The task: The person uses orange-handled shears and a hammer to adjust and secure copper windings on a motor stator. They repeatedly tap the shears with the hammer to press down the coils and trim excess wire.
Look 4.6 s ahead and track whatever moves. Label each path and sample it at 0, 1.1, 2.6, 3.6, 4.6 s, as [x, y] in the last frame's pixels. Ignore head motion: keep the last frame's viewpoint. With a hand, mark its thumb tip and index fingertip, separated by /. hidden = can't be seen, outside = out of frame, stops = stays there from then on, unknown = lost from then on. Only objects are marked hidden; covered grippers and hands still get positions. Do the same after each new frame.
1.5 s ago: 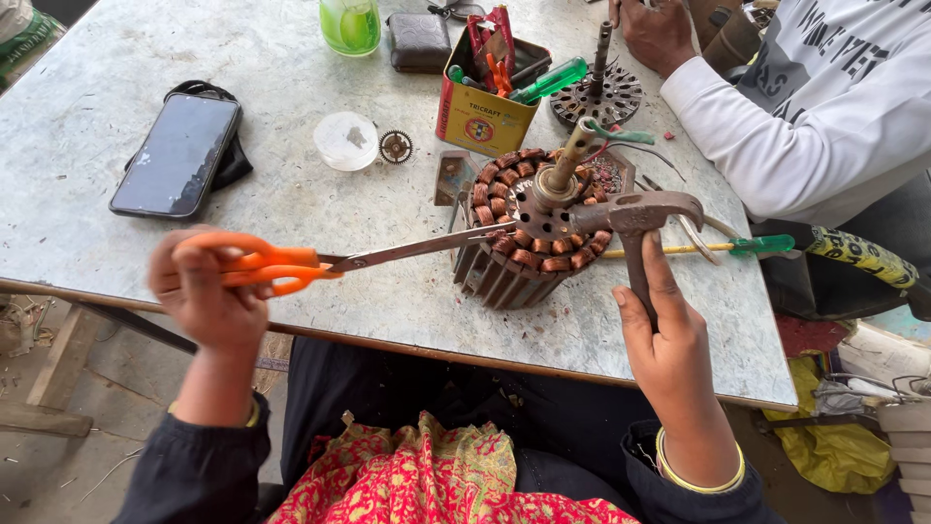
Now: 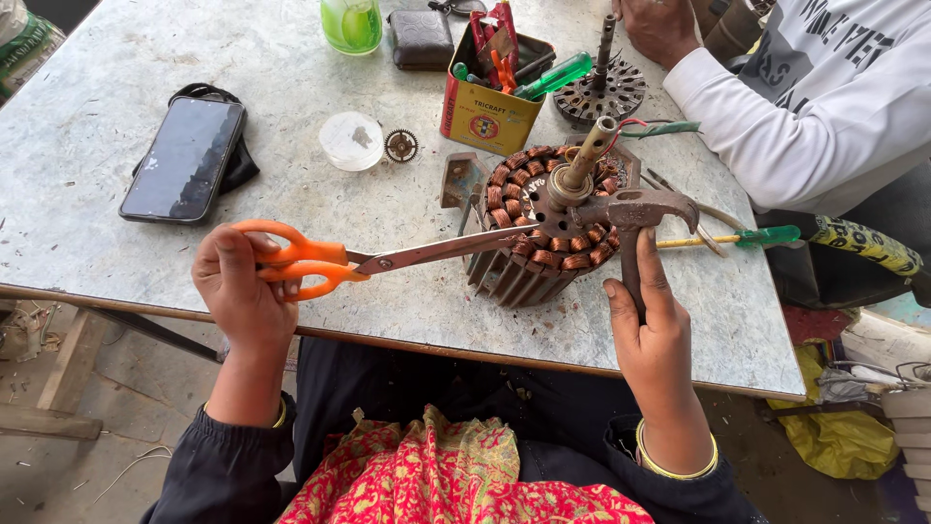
orange-handled shears: [371, 263] [369, 282] [356, 278] [368, 269] [375, 258]
claw hammer: [631, 247] [632, 267] [581, 248] [617, 267] [614, 265]
left hand: [218, 244]/[269, 260] [224, 307]/[243, 311] [201, 287]/[220, 318] [204, 258]/[238, 276] [261, 216]/[294, 228]
right hand: [609, 285]/[645, 230] [608, 311]/[651, 238] [596, 336]/[605, 263] [602, 330]/[634, 266] [599, 324]/[631, 263]

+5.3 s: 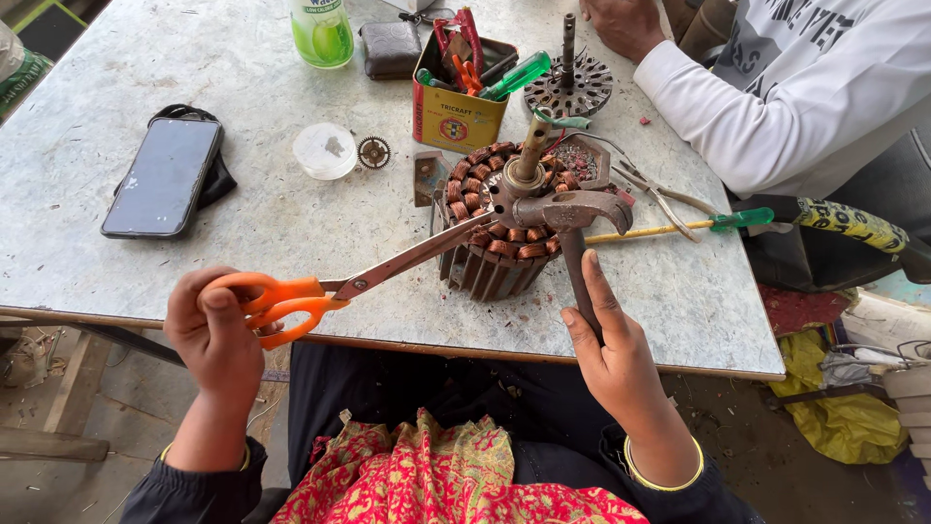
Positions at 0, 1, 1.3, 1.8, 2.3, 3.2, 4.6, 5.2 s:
claw hammer: [575, 256] [577, 261] [574, 267] [576, 265] [589, 265] [693, 274] [588, 261] [534, 264]
left hand: [216, 296]/[238, 280] [212, 288]/[245, 312] [249, 366]/[258, 338] [207, 365]/[273, 322] [258, 447]/[286, 372] [276, 383]/[280, 385] [212, 287]/[255, 309] [231, 306]/[260, 330]
right hand: [567, 317]/[593, 257] [566, 319]/[592, 258] [563, 323]/[588, 262] [564, 323]/[592, 258] [583, 322]/[611, 262] [621, 347]/[682, 283] [578, 320]/[605, 259] [582, 344]/[600, 276]

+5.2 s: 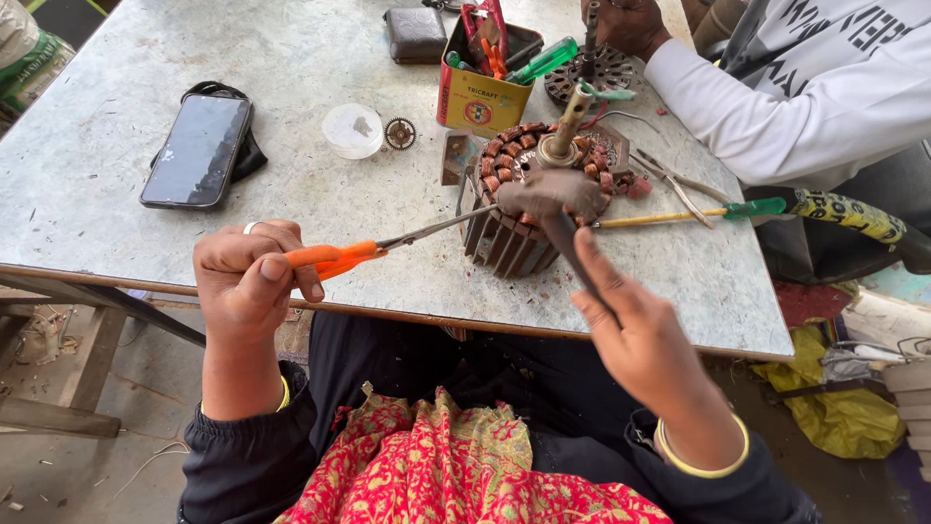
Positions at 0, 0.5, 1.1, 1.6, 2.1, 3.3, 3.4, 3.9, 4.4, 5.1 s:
orange-handled shears: [388, 243] [385, 244] [393, 231] [388, 233] [395, 246] [353, 247] [353, 248] [363, 264] [270, 280] [360, 319]
claw hammer: [563, 233] [568, 227] [614, 236] [608, 242] [692, 264] [591, 227] [591, 226] [592, 232] [595, 228] [667, 252]
left hand: [282, 259]/[302, 287] [274, 248]/[302, 279] [257, 214]/[277, 253] [244, 201]/[249, 249] [293, 278]/[303, 302] [190, 237]/[224, 279] [186, 234]/[214, 284] [224, 336]/[249, 325] [72, 384]/[153, 317] [164, 410]/[216, 382]
right hand: [607, 311]/[627, 243] [594, 299]/[605, 229] [607, 292]/[635, 230] [600, 296]/[630, 238] [642, 311]/[698, 250] [594, 287]/[614, 224] [593, 286]/[614, 223] [591, 290]/[615, 225] [594, 291]/[624, 225] [678, 292]/[691, 249]

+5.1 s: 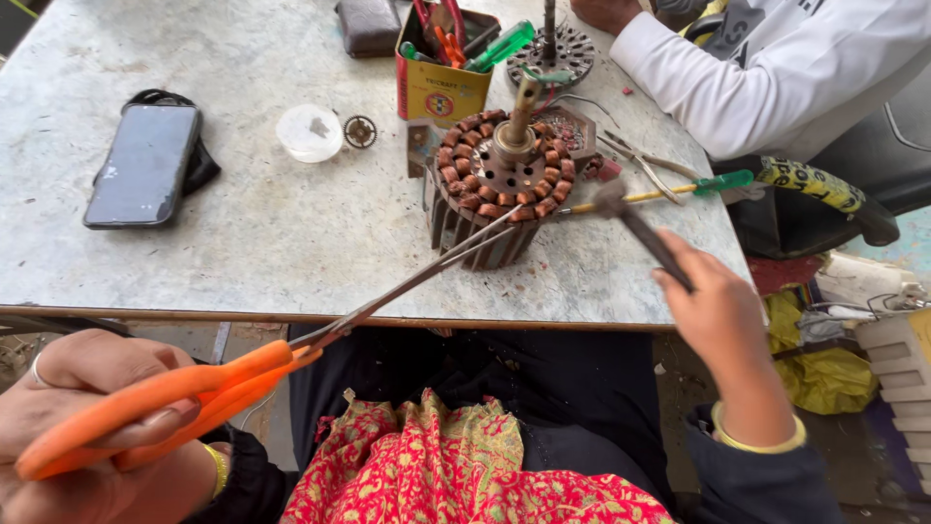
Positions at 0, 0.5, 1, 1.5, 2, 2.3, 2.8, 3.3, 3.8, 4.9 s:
orange-handled shears: [323, 336] [570, 326] [573, 337] [632, 354] [641, 346] [643, 332] [681, 338] [699, 363] [693, 338] [671, 321]
claw hammer: [644, 236] [662, 275] stops
left hand: [103, 459]/[165, 421] [586, 496]/[618, 503] [624, 519]/[642, 497] [483, 278]/[472, 230] [520, 118]/[524, 108] [500, 70]/[533, 115] [504, 67]/[527, 116] stops
right hand: [656, 277]/[667, 233] [666, 473]/[596, 397] [608, 456]/[558, 390] [689, 450]/[632, 412] [733, 399]/[657, 399] [728, 376]/[679, 407] [700, 448]/[742, 377] [729, 456]/[756, 400] [711, 448]/[763, 385] [721, 426]/[715, 370]

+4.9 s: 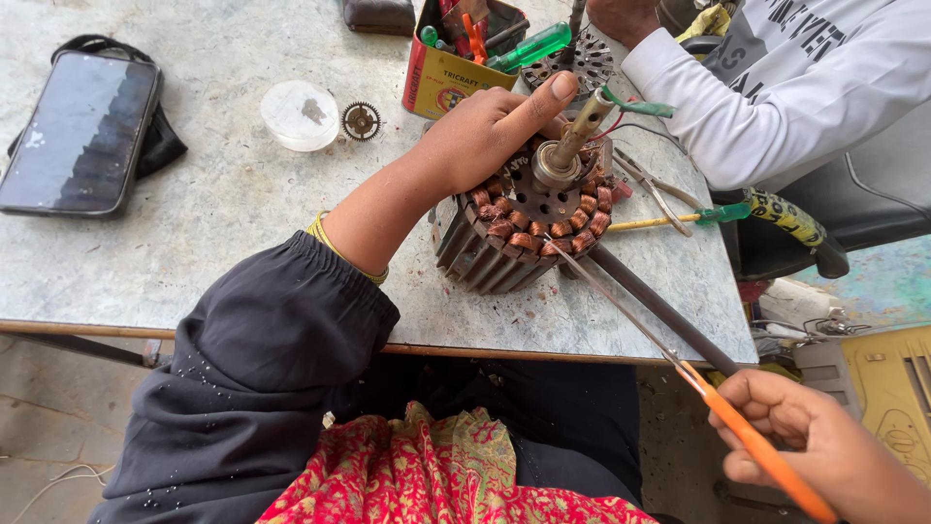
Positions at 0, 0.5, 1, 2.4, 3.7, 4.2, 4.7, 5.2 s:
orange-handled shears: [673, 360] [665, 377] [670, 395] [555, 417] [550, 422] [560, 392] [674, 441] [552, 424]
left hand: [563, 89]/[557, 139] [566, 92]/[560, 137] [557, 79]/[581, 115] outside outside/[500, 484] outside outside outside/[421, 469]
right hand: [721, 474]/[713, 412] [689, 485]/[689, 411] [729, 510]/[717, 456] [612, 511]/[520, 462] [519, 483]/[483, 447] [527, 461]/[490, 426] [575, 433]/[564, 379] [595, 290]/[647, 170]

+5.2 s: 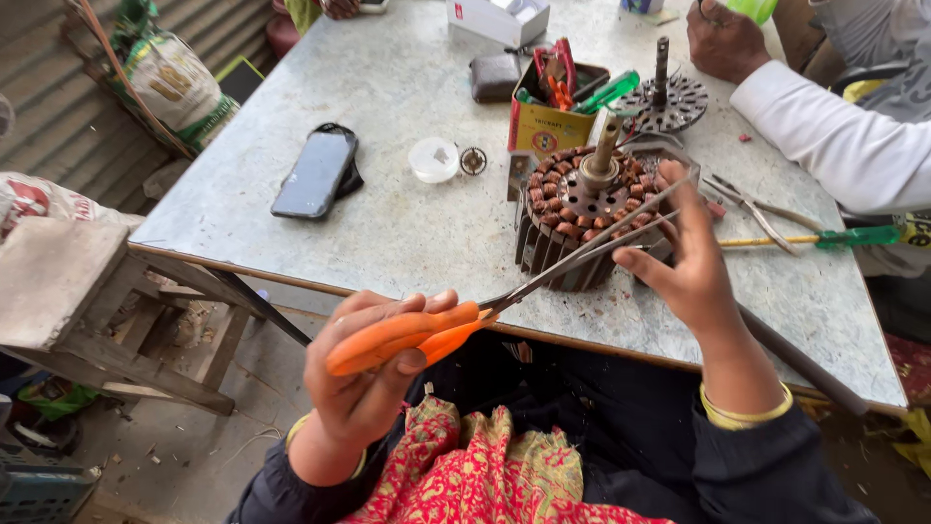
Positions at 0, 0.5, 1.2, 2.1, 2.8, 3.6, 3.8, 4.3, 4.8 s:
orange-handled shears: [506, 301] [455, 283] [445, 291] [469, 306] [454, 286] [489, 319] [490, 322] [514, 335] [500, 325]
left hand: [420, 350]/[416, 303] [379, 318]/[376, 291] [381, 333]/[379, 305] [431, 354]/[419, 342] [363, 301]/[371, 283] [466, 401]/[460, 384] [469, 400]/[465, 392] [496, 424]/[506, 430] [486, 410]/[471, 413]
right hand: [615, 265]/[669, 168] [597, 254]/[649, 174] stops

